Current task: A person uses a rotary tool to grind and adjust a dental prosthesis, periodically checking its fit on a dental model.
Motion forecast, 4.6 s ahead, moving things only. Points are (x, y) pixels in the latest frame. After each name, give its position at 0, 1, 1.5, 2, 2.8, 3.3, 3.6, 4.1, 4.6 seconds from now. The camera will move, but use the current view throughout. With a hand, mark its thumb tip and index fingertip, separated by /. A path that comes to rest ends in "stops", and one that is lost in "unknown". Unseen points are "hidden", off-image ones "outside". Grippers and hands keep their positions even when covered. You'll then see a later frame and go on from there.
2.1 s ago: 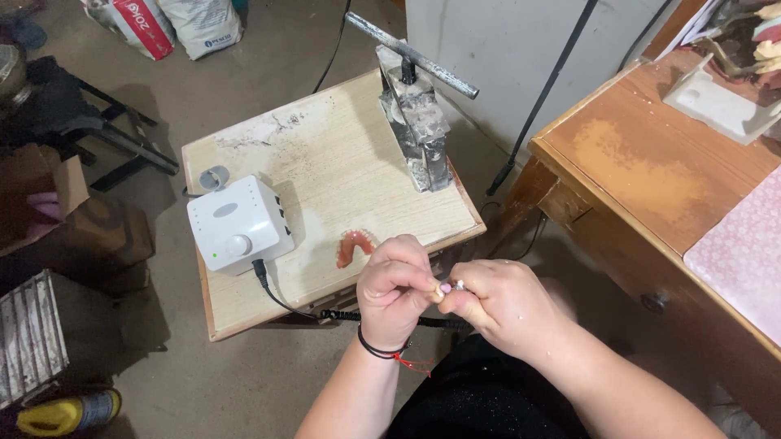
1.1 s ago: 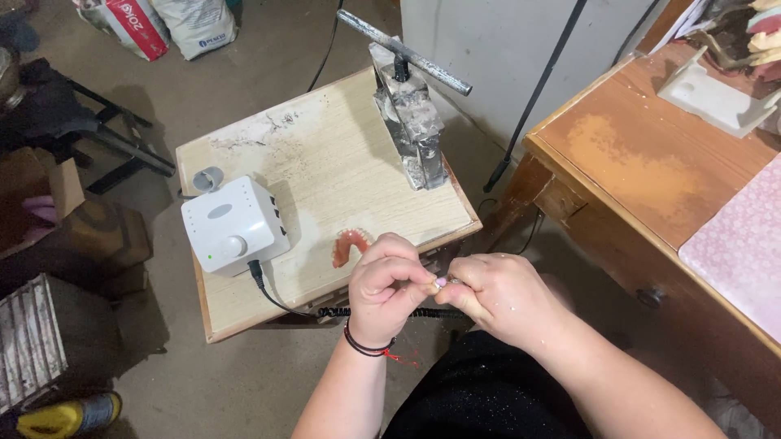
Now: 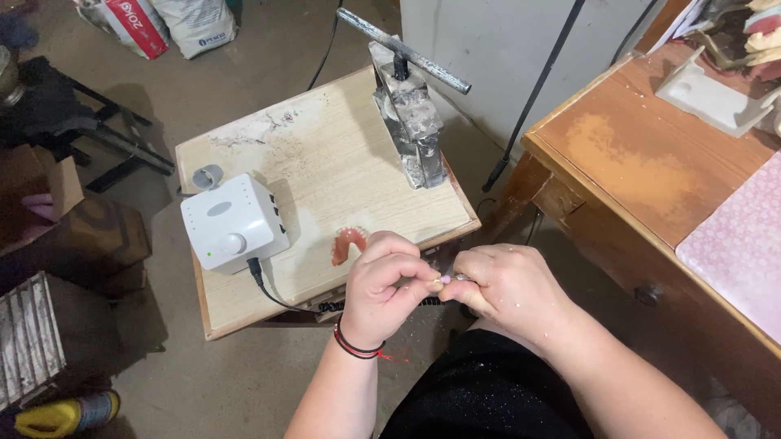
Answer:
rotary handpiece with pink grinding bit: (460, 278) (459, 279) (459, 278) (461, 279) (484, 259) (486, 260) (486, 260) (498, 264) (514, 272)
small ivory tooth prosthesis: (437, 283) (440, 286) (441, 286) (441, 284) (446, 275) (444, 271) (450, 275) (460, 281) (470, 287)
left hand: (442, 277)/(435, 277) (447, 282)/(440, 282) (445, 280)/(439, 281) (445, 278)/(438, 279) (443, 271)/(441, 272) (443, 269)/(439, 269) (450, 268)/(445, 268) (448, 274)/(453, 278) (471, 289)/(467, 282)
right hand: (440, 287)/(462, 282) (443, 288)/(458, 290) (443, 289)/(461, 288) (443, 286)/(461, 286) (452, 278)/(451, 276) (459, 272)/(455, 268) (456, 275)/(456, 274) (460, 274)/(456, 275) (473, 286)/(468, 290)

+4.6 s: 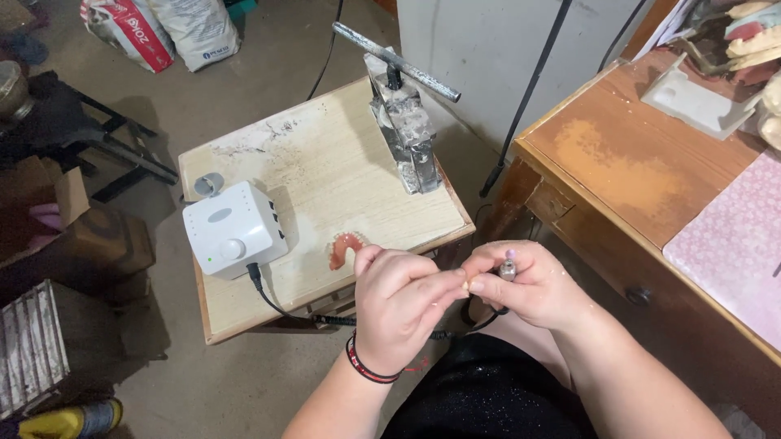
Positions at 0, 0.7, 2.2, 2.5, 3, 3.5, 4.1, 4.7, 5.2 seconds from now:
rotary handpiece with pink grinding bit: (508, 270) (516, 272) (488, 297) stops
small ivory tooth prosthesis: (465, 284) (478, 295) (474, 306) (475, 305) stops
left hand: (465, 285)/(461, 278) (479, 300)/(476, 293) (478, 298)/(472, 299) (479, 297)/(472, 301) stops
right hand: (468, 283)/(463, 287) (475, 294)/(476, 301) (487, 318)/(486, 306) (487, 317)/(487, 306) (487, 320)/(487, 305) (486, 318)/(489, 301) (486, 315)/(489, 299) (483, 314)/(485, 297) (488, 315)/(482, 304)

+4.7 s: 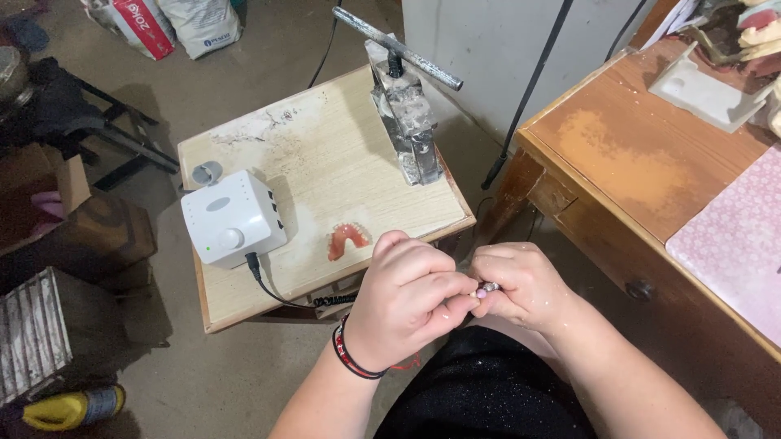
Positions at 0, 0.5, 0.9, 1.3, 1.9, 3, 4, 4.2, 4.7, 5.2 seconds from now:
rotary handpiece with pink grinding bit: (489, 287) (488, 289) (487, 290) (517, 277) (517, 264) (518, 269) (500, 284) stops
left hand: (475, 290)/(469, 291) (479, 291)/(475, 292) (480, 290)/(472, 290) (461, 278)/(457, 285) (473, 279)/(471, 279) (478, 277)/(482, 276) (478, 283)/(484, 286) (479, 284)/(486, 285) (477, 284)/(481, 285) (474, 281)/(477, 283)
right hand: (480, 308)/(483, 292) (485, 309)/(480, 298) (483, 309)/(481, 298) (470, 287)/(465, 288) (478, 272)/(479, 286) (486, 281)/(488, 285) (493, 303)/(501, 289) (495, 307)/(501, 289) (490, 304)/(499, 285) (485, 305)/(498, 283)

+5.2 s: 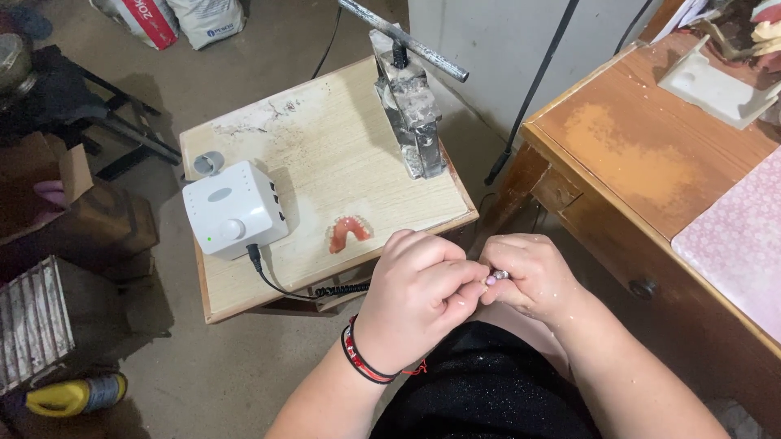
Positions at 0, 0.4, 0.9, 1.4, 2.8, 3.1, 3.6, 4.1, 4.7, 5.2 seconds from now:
rotary handpiece with pink grinding bit: (500, 276) (501, 275) (519, 265) (526, 260) (532, 290) (531, 299) (528, 293) (499, 299) (493, 292) (492, 288)
small ivory tooth prosthesis: (483, 282) (485, 282) (477, 276) (481, 279) (479, 275) (477, 275) (469, 283) (458, 304) (468, 301) (470, 296)
left hand: (475, 275)/(479, 278) (479, 278)/(483, 279) (472, 272)/(478, 271) (468, 271)/(485, 270) (477, 272)/(477, 264) (467, 272)/(472, 267) (467, 274)/(464, 276) (468, 300)/(459, 295) (474, 293)/(468, 291) (475, 288)/(468, 288)
right hand: (487, 301)/(500, 278) (490, 298)/(498, 279) (487, 271)/(482, 272) (481, 277)/(477, 275) (487, 271)/(476, 273) (488, 273)/(475, 275) (482, 279)/(469, 281) (461, 311)/(477, 302) (460, 307)/(483, 295) (464, 301)/(486, 293)

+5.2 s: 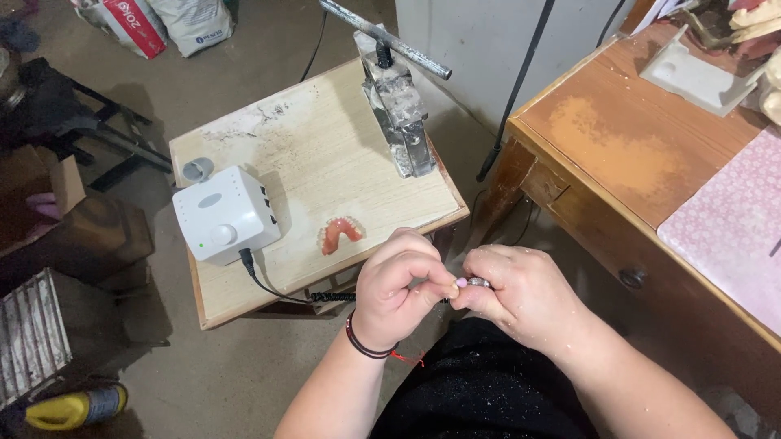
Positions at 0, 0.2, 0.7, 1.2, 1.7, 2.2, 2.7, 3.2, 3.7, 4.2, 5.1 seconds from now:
rotary handpiece with pink grinding bit: (477, 282) (477, 279) (476, 278) (476, 277) (479, 279) (481, 277) (479, 281) (480, 283) (501, 277) (497, 270) (458, 238)
left hand: (458, 282)/(451, 282) (459, 279)/(451, 279) (458, 276)/(448, 280) (458, 273)/(448, 280) (456, 277)/(452, 281) (458, 277)/(455, 277) (456, 283)/(454, 283) (460, 283)/(455, 284) (454, 280)/(447, 278) (456, 280)/(453, 282) (366, 267)/(366, 268)
right hand: (449, 296)/(473, 287) (451, 295)/(473, 284) (452, 291)/(474, 281) (454, 291)/(478, 281) (454, 299)/(479, 281) (456, 300)/(479, 277) (456, 303)/(475, 281) (456, 301)/(477, 282) (455, 286)/(468, 286) (463, 284)/(464, 285) (441, 248)/(460, 242)

